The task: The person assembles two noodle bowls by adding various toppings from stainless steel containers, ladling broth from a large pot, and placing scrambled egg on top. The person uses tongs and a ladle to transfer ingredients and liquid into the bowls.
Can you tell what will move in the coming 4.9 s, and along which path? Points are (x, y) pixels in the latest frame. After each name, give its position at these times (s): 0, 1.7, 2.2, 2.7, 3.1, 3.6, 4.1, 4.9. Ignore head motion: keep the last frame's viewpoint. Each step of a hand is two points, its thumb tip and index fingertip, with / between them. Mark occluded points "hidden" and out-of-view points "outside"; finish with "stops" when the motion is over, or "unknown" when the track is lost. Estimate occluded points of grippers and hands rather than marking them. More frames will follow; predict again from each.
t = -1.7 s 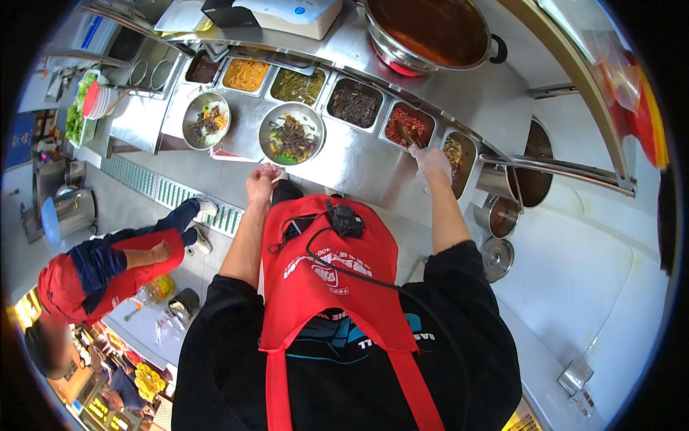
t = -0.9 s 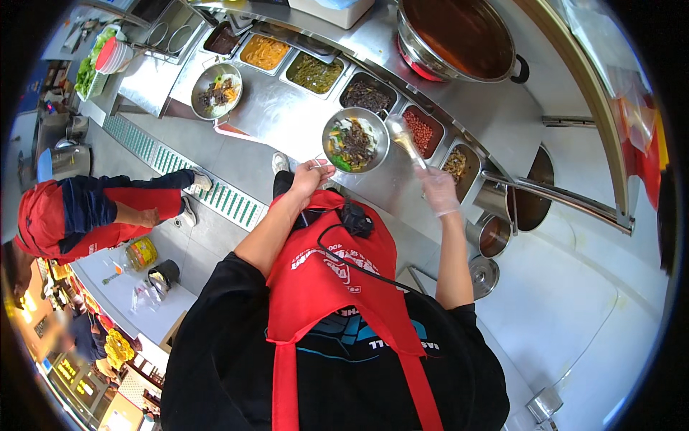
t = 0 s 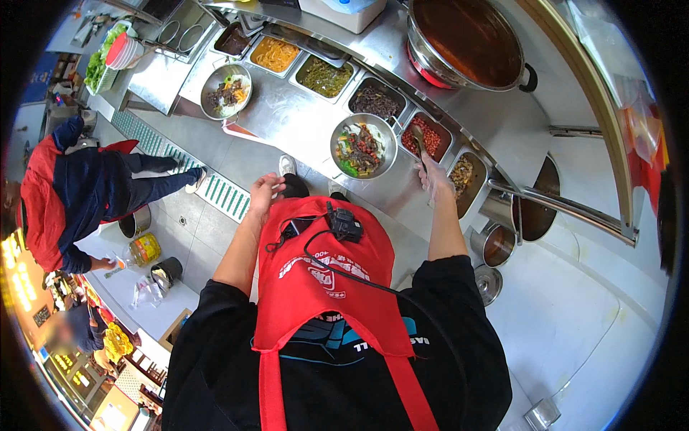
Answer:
steel noodle bowl with leafy greens: (364, 147) (364, 147) (364, 147) (364, 147) (364, 147) (364, 147) (361, 147) (389, 191)
steel noodle bowl with orange toppings: (226, 92) (226, 92) (229, 94) (251, 114) (287, 120) (299, 124) stops
metal tongs: (420, 147) (252, 100) (250, 104) (341, 124) (423, 164) (420, 150) (448, 199) (465, 189)
left hand: (273, 176)/(275, 174) (218, 147)/(227, 148) (255, 129)/(259, 124) (260, 161)/(265, 153) (284, 166)/(288, 159) (311, 163)/(313, 163) (322, 166)/(325, 166) (358, 217)/(358, 212)
right hand: (424, 151)/(417, 166) (254, 114)/(284, 103) (255, 119)/(284, 109) (340, 154)/(362, 157) (417, 183)/(418, 197) (417, 159)/(415, 172) (452, 224)/(442, 223) (462, 197)/(473, 186)

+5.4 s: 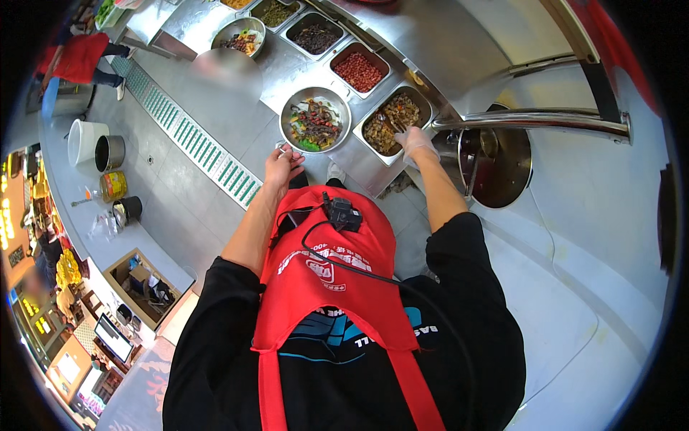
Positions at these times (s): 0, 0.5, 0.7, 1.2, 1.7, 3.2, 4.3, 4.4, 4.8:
steel noodle bowl with leafy greens: (315, 121) (328, 126) (328, 125) (329, 125) (329, 124) (328, 124) (327, 119) (328, 122) (341, 134)
metal tongs: (395, 125) (410, 128) (374, 128) (385, 134) (395, 130) (388, 143) (392, 130) (397, 139) (392, 149)
left hand: (289, 150)/(292, 146) (298, 153)/(300, 149) (299, 151)/(302, 147) (300, 152)/(304, 148) (298, 153)/(302, 149) (300, 151)/(305, 150) (289, 164)/(301, 168) (288, 171)/(303, 172) (293, 184)/(310, 180)
right hand: (397, 135)/(405, 133) (411, 148)/(411, 148) (381, 154)/(384, 149) (393, 143)/(408, 141) (397, 144)/(399, 152) (396, 153)/(404, 157) (422, 169)/(427, 133) (427, 177)/(430, 139) (435, 185)/(433, 140)

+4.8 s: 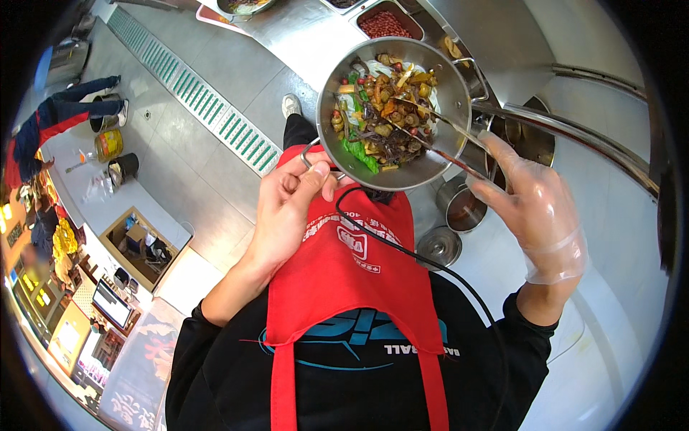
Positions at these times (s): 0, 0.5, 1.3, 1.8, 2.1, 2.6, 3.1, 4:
steel noodle bowl with leafy greens: (394, 113) (392, 118) (387, 118) (377, 114) (385, 118) (391, 123) (389, 117) (353, 102)
metal tongs: (444, 138) (439, 141) (436, 151) (472, 148) (449, 142) (439, 146) (463, 147) (491, 108)
left hand: (322, 163)/(341, 158) (322, 167)/(341, 161) (320, 170)/(339, 162) (314, 167)/(332, 159) (321, 173)/(337, 163) (331, 176)/(348, 164) (328, 168)/(346, 159) (300, 156)/(315, 149)
right hand: (485, 188)/(491, 139) (480, 188)/(484, 145) (478, 193)/(485, 159) (497, 193)/(498, 160) (477, 190)/(481, 153) (477, 189)/(479, 157) (491, 186)/(493, 154) (495, 151)/(495, 138)

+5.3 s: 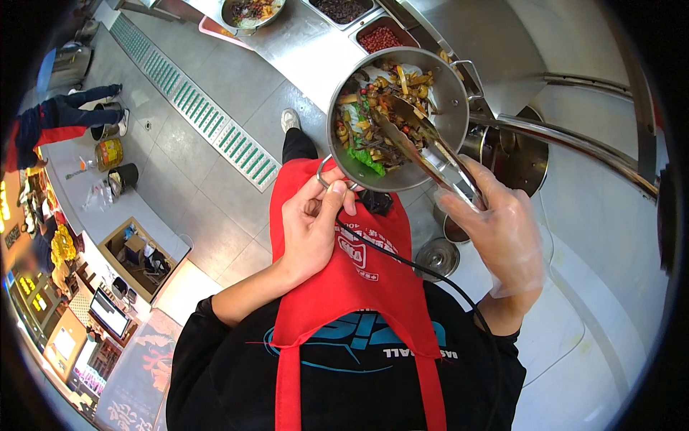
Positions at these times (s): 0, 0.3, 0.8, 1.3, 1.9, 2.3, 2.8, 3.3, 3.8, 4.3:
steel noodle bowl with leafy greens: (398, 120) (399, 121) (398, 126) (391, 122) (389, 122) (394, 126) (393, 127) (390, 124) (396, 130) (399, 134)
metal tongs: (431, 151) (438, 152) (433, 151) (476, 152) (472, 160) (467, 152) (472, 158) (473, 163) (465, 162) (463, 158)
right hand: (454, 201)/(465, 169) (456, 196)/(466, 163) (455, 191)/(462, 166) (491, 201)/(493, 178) (485, 201)/(492, 178) (488, 199)/(502, 172) (494, 197)/(505, 171) (494, 204)/(503, 181) (497, 205)/(501, 182) (503, 217)/(505, 198)

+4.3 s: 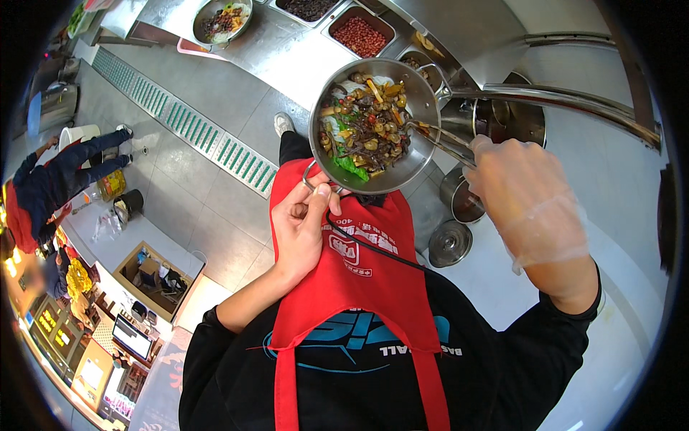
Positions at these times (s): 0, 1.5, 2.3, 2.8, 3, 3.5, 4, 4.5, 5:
steel noodle bowl with leafy greens: (376, 126) (366, 118) (321, 97) (328, 100) (328, 102) (326, 103) (328, 104) (327, 105) (330, 100)
metal tongs: (444, 141) (469, 131) (416, 97) (407, 96) (407, 90) (424, 92) (410, 106) (414, 103) (375, 107)
left hand: (323, 186)/(337, 171) (319, 161)/(331, 155) (282, 139)/(290, 140) (292, 137)/(299, 141) (292, 138)/(300, 140) (295, 138)/(302, 142) (299, 140)/(304, 142) (302, 142)/(309, 142) (311, 135)/(317, 135)
right hand: (496, 199)/(495, 178) (493, 163)/(504, 144) (417, 101)/(430, 109) (410, 104)/(420, 110) (406, 101)/(413, 105) (419, 103)/(427, 118) (407, 112)/(416, 109) (419, 120)/(425, 131) (386, 129)/(394, 135)

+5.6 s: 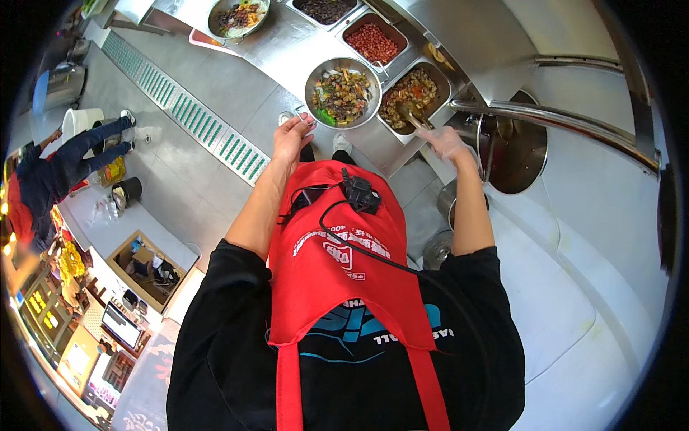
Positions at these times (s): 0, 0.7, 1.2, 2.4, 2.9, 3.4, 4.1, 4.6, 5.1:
steel noodle bowl with orange toppings: (239, 16) (239, 16) (239, 16) (308, 32) (284, 44) (295, 86) (307, 88) (322, 87) (318, 86)
metal tongs: (416, 119) (396, 129) (393, 126) (350, 73) (415, 130) (410, 122) (430, 101) (442, 98) (412, 111)
left hand: (304, 121)/(307, 116) (236, 109)/(238, 108) (209, 42)/(205, 49) (273, 84)/(284, 83) (255, 95)/(266, 95) (273, 144)/(281, 140) (295, 153)/(304, 148) (304, 156)/(315, 149) (299, 162)/(307, 151)
right hand: (418, 133)/(431, 145) (397, 131)/(409, 149) (394, 134)/(397, 150) (367, 117)/(392, 107) (416, 146)/(425, 159) (398, 134)/(410, 139) (438, 133)/(445, 139) (454, 148)/(456, 139) (414, 127)/(427, 128)

